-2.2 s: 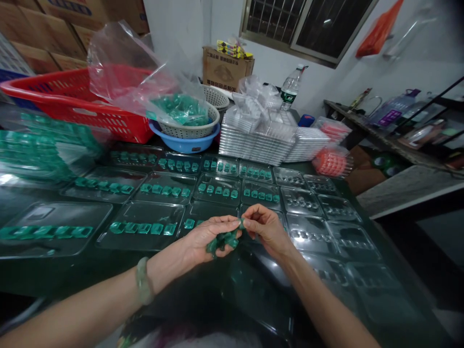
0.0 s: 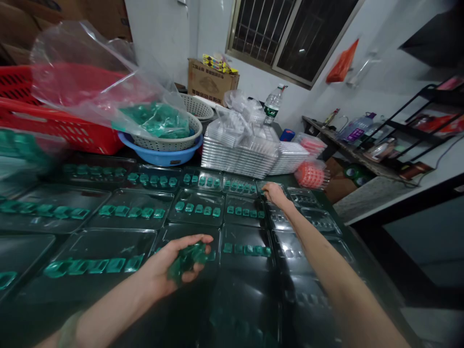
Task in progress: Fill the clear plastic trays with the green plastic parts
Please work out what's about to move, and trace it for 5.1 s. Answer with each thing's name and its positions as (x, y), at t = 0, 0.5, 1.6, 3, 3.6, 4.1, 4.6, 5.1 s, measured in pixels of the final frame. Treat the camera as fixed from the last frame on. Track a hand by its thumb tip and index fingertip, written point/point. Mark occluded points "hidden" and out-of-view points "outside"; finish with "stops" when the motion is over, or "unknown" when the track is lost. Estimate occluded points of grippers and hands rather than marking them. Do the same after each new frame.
handful of green plastic parts: (188, 261) (195, 256) (196, 283) (196, 284) (200, 279) (201, 278) (201, 266) (201, 285)
left hand: (201, 239)/(209, 238) (204, 238)/(214, 234) (219, 257)/(220, 258) (217, 259)/(218, 265) (220, 258)/(220, 266) (222, 264)/(221, 266) (221, 262)/(224, 266) (224, 261)/(223, 265)
right hand: (265, 192)/(263, 191) (248, 207)/(245, 197) (229, 251)/(224, 248) (219, 263)/(216, 254) (232, 255)/(221, 248) (229, 259)/(220, 255) (225, 259)/(217, 258) (230, 269)/(225, 256)

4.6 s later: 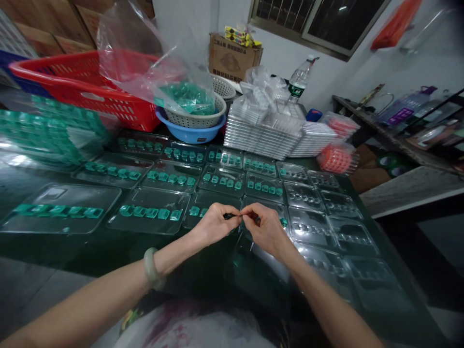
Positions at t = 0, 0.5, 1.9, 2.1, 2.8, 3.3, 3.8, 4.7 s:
handful of green plastic parts: (227, 219) (227, 232) (216, 217) (217, 217) (223, 229) (227, 229) (228, 227) (228, 216)
green plastic part: (241, 216) (246, 218) (287, 171) stops
green plastic part: hidden hidden hidden hidden hidden (237, 214) (246, 212) (288, 176)
left hand: (243, 218)/(245, 223) (247, 216)/(245, 221) (226, 202)/(234, 203) (227, 200)/(237, 201) (229, 199)/(238, 216) (235, 200)/(243, 217) (241, 207)/(244, 210) (241, 197)/(245, 202)
right hand: (246, 217)/(239, 216) (251, 223)/(247, 214) (285, 171)/(286, 168) (286, 172)/(288, 170) (239, 215)/(232, 214) (243, 218)/(233, 212) (251, 210)/(249, 207) (289, 177)/(287, 175)

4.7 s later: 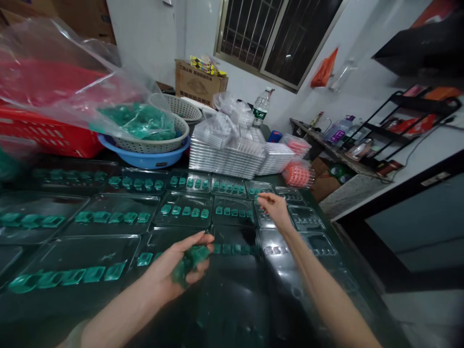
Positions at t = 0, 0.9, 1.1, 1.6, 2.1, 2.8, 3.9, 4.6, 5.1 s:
handful of green plastic parts: (189, 263) (181, 265) (179, 266) (180, 266) (183, 265) (200, 276) (195, 279) stops
green plastic part: (257, 199) (265, 191) stops
left hand: (205, 235)/(211, 240) (197, 239)/(202, 241) (195, 240)/(200, 242) (195, 241)/(200, 243) (196, 237)/(205, 238) (206, 235)/(218, 250) (213, 250)/(212, 257) (211, 251)/(210, 258) (211, 252)/(207, 262)
right hand: (258, 201)/(256, 198) (268, 193)/(266, 190) (268, 193)/(266, 190) (266, 191)/(263, 190) (261, 192)/(261, 188) (213, 259)/(205, 256) (223, 247)/(219, 250) (213, 252)/(212, 253) (216, 253)/(210, 255)

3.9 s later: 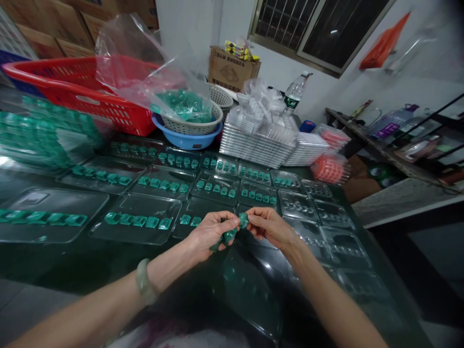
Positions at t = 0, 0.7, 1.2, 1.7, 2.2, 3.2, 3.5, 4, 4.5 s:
handful of green plastic parts: (225, 238) (223, 236) (222, 239) (224, 242) (225, 238) (234, 240) (243, 238) (224, 226) (224, 227)
green plastic part: (244, 220) (237, 223) (238, 224) (237, 227) (237, 220) (251, 225) (261, 225) (297, 180) (294, 181)
left hand: (241, 218)/(239, 225) (239, 219)/(237, 225) (239, 220)/(234, 229) (238, 222)/(237, 232) (239, 219)/(237, 229) (253, 227)/(251, 233) (262, 225)/(258, 234) (236, 214)/(242, 213) (237, 212)/(242, 214)
right hand: (249, 218)/(245, 221) (240, 221)/(238, 223) (242, 223)/(236, 224) (243, 224)/(238, 228) (244, 220)/(238, 223) (256, 230)/(249, 222) (266, 230)/(261, 222) (299, 181)/(298, 177) (291, 180)/(293, 178)

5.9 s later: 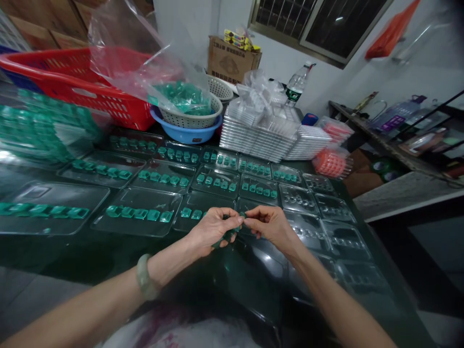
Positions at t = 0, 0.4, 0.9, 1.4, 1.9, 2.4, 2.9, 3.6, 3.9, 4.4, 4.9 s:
handful of green plastic parts: (225, 237) (228, 238) (230, 231) (232, 232) (239, 233) (243, 223) (244, 218) (225, 215) (227, 213) (232, 223) (230, 227)
green plastic part: (242, 218) (246, 220) (243, 217) (248, 215) (255, 227) (259, 214) (296, 188) (299, 178) (298, 177) (302, 178) (302, 178)
left hand: (245, 218)/(242, 223) (245, 217)/(243, 227) (244, 221)/(241, 230) (250, 216)/(249, 223) (257, 228)/(255, 230) (263, 213)/(259, 210) (258, 203)/(258, 208) (237, 200)/(240, 203) (236, 200)/(242, 198) (242, 203)/(247, 209) (243, 206)/(247, 215)
right hand: (246, 221)/(245, 218) (250, 219)/(246, 224) (251, 219)/(248, 223) (255, 223)/(249, 216) (260, 234)/(257, 225) (264, 217)/(260, 212) (297, 191)/(294, 188) (297, 176)/(299, 175) (298, 176)/(301, 172) (253, 215)/(247, 208) (250, 217)/(246, 211)

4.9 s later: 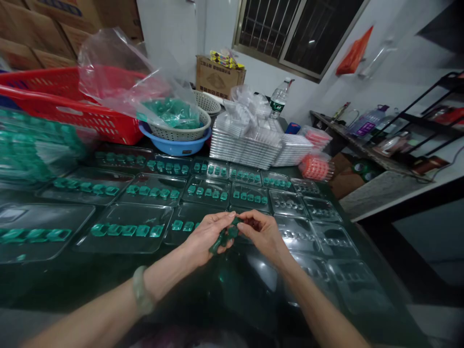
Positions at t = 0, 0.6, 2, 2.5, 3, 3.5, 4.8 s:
handful of green plastic parts: (223, 238) (222, 240) (223, 249) (234, 249) (231, 240) (227, 240) (227, 247)
green plastic part: (236, 221) (242, 224) (241, 235) (251, 239) (284, 199) (277, 203) (277, 204)
left hand: (234, 215)/(239, 224) (240, 221)/(237, 227) (241, 231)/(238, 237) (250, 233)/(246, 238) (242, 225)/(247, 222) (241, 222)/(245, 220) (245, 224)/(245, 243)
right hand: (241, 226)/(237, 220) (246, 221)/(242, 221) (247, 235)/(249, 235) (255, 245)/(251, 238) (284, 198)/(283, 197) (280, 201)/(276, 200) (246, 229)/(245, 233)

